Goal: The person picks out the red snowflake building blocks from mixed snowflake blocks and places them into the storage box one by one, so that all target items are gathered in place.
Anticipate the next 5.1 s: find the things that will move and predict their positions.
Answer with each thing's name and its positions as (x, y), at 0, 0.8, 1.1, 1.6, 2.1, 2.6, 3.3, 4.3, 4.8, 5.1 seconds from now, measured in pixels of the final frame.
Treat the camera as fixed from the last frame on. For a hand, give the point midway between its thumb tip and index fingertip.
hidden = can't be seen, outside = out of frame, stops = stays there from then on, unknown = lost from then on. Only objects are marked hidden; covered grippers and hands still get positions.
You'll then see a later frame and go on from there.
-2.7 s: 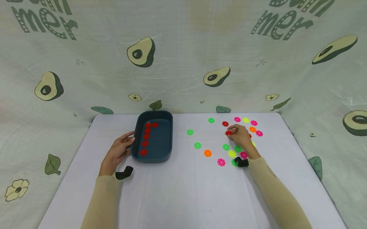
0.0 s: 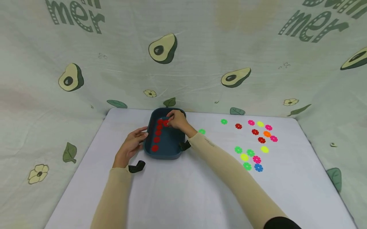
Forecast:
right hand: (167, 121) (168, 125) (169, 123) (177, 122) (207, 124) (230, 128) (253, 135) (270, 140) (267, 139) (267, 139)

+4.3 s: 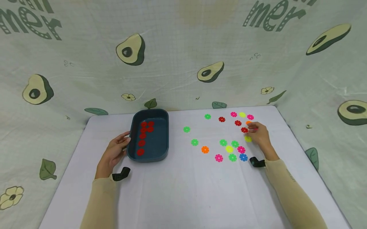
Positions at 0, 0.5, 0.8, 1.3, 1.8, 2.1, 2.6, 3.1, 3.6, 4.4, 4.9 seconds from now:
red snowflake block: (244, 130) (244, 130) (244, 130) (244, 130) (243, 130) (237, 130) (221, 128) (202, 127) (184, 127) (162, 129) (155, 129)
right hand: (250, 130) (247, 130) (248, 130) (248, 130) (247, 129) (241, 128) (225, 126) (205, 125) (186, 124) (162, 126) (155, 127)

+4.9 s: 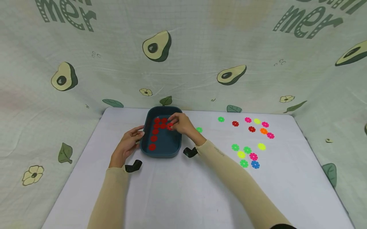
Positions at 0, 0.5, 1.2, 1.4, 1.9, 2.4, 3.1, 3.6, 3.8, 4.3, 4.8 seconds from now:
red snowflake block: (170, 127) (164, 127) (163, 130) stops
right hand: (171, 125) (165, 127) (164, 129) (164, 129) (165, 128) (170, 124) (205, 126) (237, 127) (245, 128) (255, 129) (257, 129)

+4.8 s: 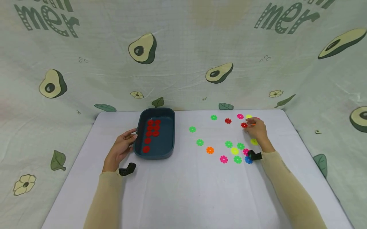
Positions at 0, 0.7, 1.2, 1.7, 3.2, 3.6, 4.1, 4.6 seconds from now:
red snowflake block: (244, 125) (244, 126) (244, 128) (234, 129) (175, 129) (167, 128) (158, 130) (154, 131)
right hand: (249, 125) (248, 125) (248, 126) (238, 126) (177, 126) (167, 125) (158, 128) (155, 129)

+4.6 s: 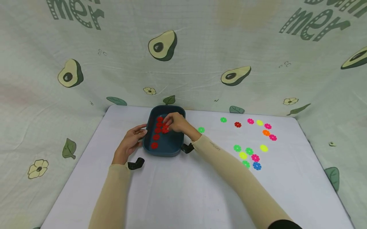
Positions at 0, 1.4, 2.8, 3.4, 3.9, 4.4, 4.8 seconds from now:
red snowflake block: (165, 129) (165, 134) (164, 138) stops
right hand: (166, 127) (166, 133) (186, 125) (221, 122) (240, 124) (246, 124) (243, 123)

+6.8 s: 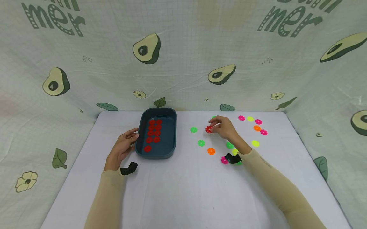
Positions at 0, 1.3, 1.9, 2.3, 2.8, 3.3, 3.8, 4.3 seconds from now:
red snowflake block: (209, 129) (159, 135) (155, 138) (154, 140) (155, 142) (156, 145) stops
right hand: (212, 127) (159, 134) (155, 137) (154, 138) (154, 140) (155, 143) (156, 143) (159, 139)

